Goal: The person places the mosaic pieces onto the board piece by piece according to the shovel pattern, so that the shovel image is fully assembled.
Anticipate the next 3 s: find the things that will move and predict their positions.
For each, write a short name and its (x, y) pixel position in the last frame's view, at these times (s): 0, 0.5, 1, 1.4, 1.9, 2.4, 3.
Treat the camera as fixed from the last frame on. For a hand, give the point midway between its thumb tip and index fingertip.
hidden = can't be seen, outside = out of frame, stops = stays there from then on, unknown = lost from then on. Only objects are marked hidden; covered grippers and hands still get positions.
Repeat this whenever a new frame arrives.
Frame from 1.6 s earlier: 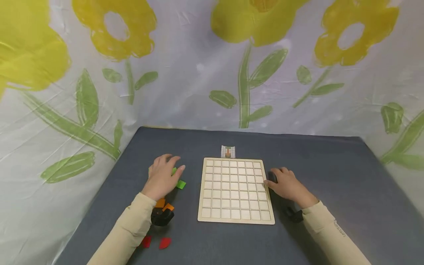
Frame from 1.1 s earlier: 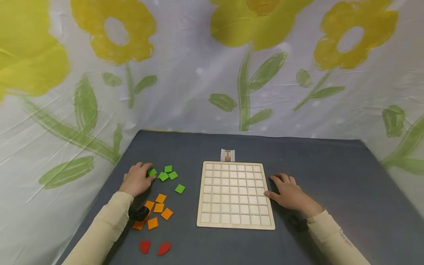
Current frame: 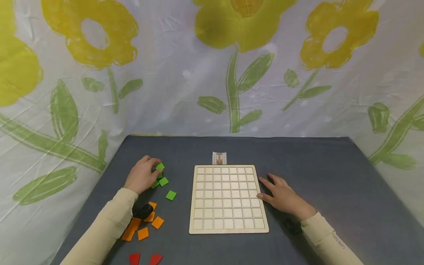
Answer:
green square tile: (160, 167) (189, 162) (210, 162) (218, 167) stops
left hand: (158, 166) (187, 161) (208, 162) (216, 166) (215, 169) (216, 170) (211, 168)

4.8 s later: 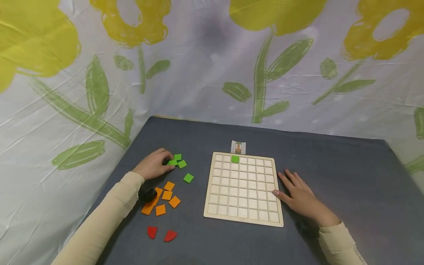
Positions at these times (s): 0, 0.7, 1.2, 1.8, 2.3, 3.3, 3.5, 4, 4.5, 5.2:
green square tile: (172, 162) (177, 160) (189, 155) (217, 151) (232, 151) (244, 160) stops
left hand: (171, 163) (175, 160) (187, 156) (214, 152) (229, 152) (241, 160) (241, 160) (240, 160) (224, 155) (184, 155)

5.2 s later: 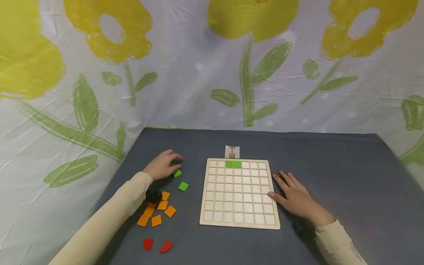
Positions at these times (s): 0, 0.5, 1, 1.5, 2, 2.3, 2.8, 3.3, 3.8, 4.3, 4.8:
green square tile: (172, 166) (171, 166) (172, 166) (173, 164) (185, 157) (196, 152) (215, 150) (234, 154) (245, 160) (247, 164) (247, 163)
left hand: (178, 163) (173, 165) (172, 166) (173, 163) (184, 156) (195, 152) (213, 150) (232, 153) (243, 160) (245, 164) (246, 165)

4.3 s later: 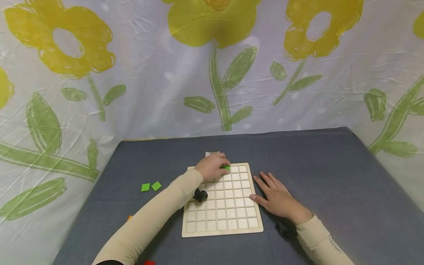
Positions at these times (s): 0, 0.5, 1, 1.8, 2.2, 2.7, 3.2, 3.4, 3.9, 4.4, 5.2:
green square tile: (145, 187) (145, 187) (145, 187) hidden hidden (145, 185) (145, 185) (145, 186) (145, 185) (158, 179) (180, 178)
left hand: (225, 169) (226, 170) (222, 167) (179, 168) (161, 175) (146, 184) (147, 185) (146, 186) (147, 184) (159, 179) (179, 177)

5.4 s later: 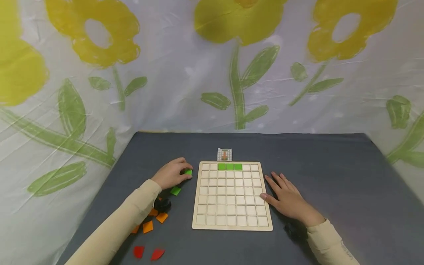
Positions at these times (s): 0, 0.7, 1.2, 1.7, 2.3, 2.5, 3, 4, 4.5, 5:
orange square tile: (144, 209) (144, 209) (144, 209) (142, 204) (145, 198) (146, 199) (165, 177) (225, 169) (229, 174) (230, 174)
left hand: (189, 173) (170, 181) (145, 201) (143, 201) (144, 199) (144, 199) (164, 179) (223, 170) (227, 175) (227, 174)

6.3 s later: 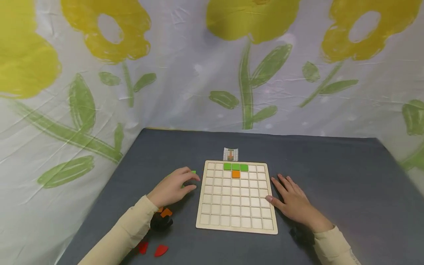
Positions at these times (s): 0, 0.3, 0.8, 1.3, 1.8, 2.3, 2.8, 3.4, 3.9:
orange square tile: (161, 197) (161, 197) (161, 197) (161, 197) (160, 195) (164, 184) (173, 174) (207, 167) (224, 167)
left hand: (193, 183) (173, 189) (164, 195) (162, 197) (162, 193) (166, 184) (174, 172) (206, 167) (222, 168)

